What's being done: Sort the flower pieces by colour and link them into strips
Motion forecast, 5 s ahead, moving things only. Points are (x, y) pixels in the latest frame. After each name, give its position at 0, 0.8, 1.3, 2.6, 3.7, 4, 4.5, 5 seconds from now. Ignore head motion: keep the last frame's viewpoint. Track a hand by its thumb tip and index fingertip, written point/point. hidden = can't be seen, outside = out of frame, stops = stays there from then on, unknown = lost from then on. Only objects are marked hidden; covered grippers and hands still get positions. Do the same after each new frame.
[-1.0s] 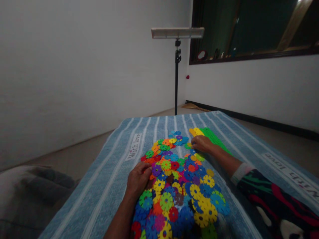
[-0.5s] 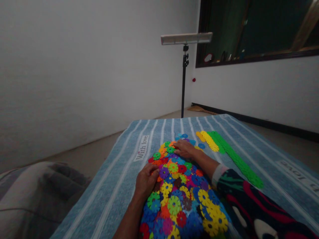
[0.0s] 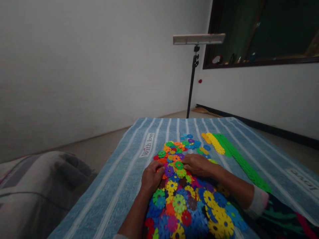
green flower piece: hidden (182, 148) (181, 147) (183, 147) (228, 148) (227, 150) stops
right hand: (185, 167)/(186, 169) (189, 148)/(187, 149) (186, 151)/(186, 152) (185, 152)/(182, 154) (229, 148)/(227, 150) (229, 151)/(227, 153) (229, 155)/(225, 154) (229, 155)/(225, 154)

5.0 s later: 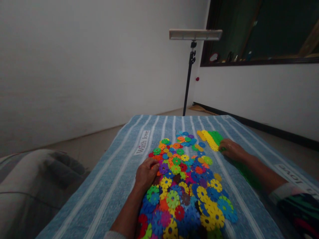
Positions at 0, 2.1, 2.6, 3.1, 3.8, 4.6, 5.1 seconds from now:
right hand: (223, 152)/(219, 152) (222, 150)/(221, 152) (222, 149)/(217, 150) (210, 145)/(207, 146) (209, 163)/(208, 168) (218, 186)/(213, 186) (215, 185)/(209, 180)

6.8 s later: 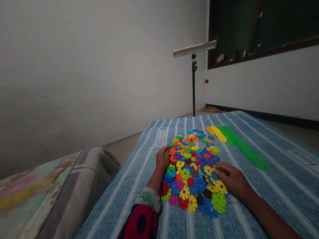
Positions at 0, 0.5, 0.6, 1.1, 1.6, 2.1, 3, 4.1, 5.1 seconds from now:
green flower piece: (171, 145) (172, 144) (173, 144) (176, 144) (197, 148) (212, 155) (266, 160) (265, 163) (269, 162)
green flower piece: (188, 150) (188, 150) (188, 150) (188, 150) hidden hidden hidden (202, 152) (227, 164)
left hand: (167, 152)/(171, 147) (171, 149)/(175, 144) (172, 148)/(176, 146) (176, 143)/(174, 144) (196, 145)/(191, 149) (210, 157)/(206, 159) (199, 148)/(198, 151) (207, 151)/(205, 155) (227, 163)/(228, 168)
right hand: (216, 171)/(213, 170) (216, 171)/(212, 170) (216, 170)/(212, 170) (216, 170)/(213, 171) (219, 162)/(216, 161) (214, 159)/(209, 154) (267, 160)/(259, 161) (263, 163)/(264, 165) (230, 164)/(226, 165)

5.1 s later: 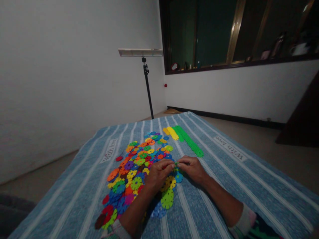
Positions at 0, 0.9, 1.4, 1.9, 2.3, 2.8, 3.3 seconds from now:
green flower piece: (176, 165) (205, 155) (205, 158) (203, 159) (202, 158) hidden hidden
green flower piece: hidden hidden hidden hidden (146, 159) (188, 158) (201, 156)
left hand: (174, 165)/(176, 168) (167, 164)/(169, 167) (145, 159)/(149, 160) (144, 164)/(146, 162) (144, 158)/(143, 159) (185, 157)/(187, 161) (178, 157)/(179, 159)
right hand: (177, 164)/(175, 166) (206, 154)/(202, 152) (205, 158)/(203, 153) (204, 154)/(203, 153) (204, 153)/(202, 154) (196, 159)/(195, 156) (203, 153)/(201, 154)

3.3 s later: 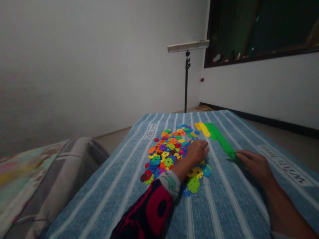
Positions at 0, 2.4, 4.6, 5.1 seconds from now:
green flower piece: (235, 156) (242, 162) (239, 163) (239, 163)
left hand: (208, 150)/(208, 151) (165, 151)/(157, 151) (169, 133)/(167, 131) (169, 130)/(167, 128)
right hand: (238, 154)/(235, 154) (244, 156)/(241, 156) (245, 158)/(242, 161) unknown

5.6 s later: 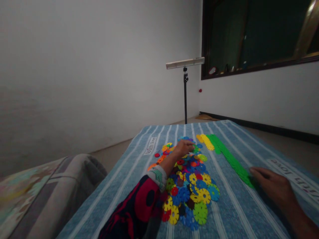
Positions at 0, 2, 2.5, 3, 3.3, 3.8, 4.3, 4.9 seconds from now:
green flower piece: (195, 149) (255, 184) stops
green flower piece: hidden hidden (169, 147) (178, 142) (209, 147) (217, 150) (219, 152) (220, 151)
left hand: (194, 148)/(196, 148) (167, 148)/(167, 147) (170, 148)/(168, 145) (179, 140)/(179, 142) (207, 146)/(207, 149) (219, 149)/(216, 145) (219, 155)/(214, 150) (205, 147)/(202, 144)
right hand: (250, 171)/(248, 171) (256, 182)/(255, 180) (255, 181)/(255, 180) (254, 178)/(252, 179) stops

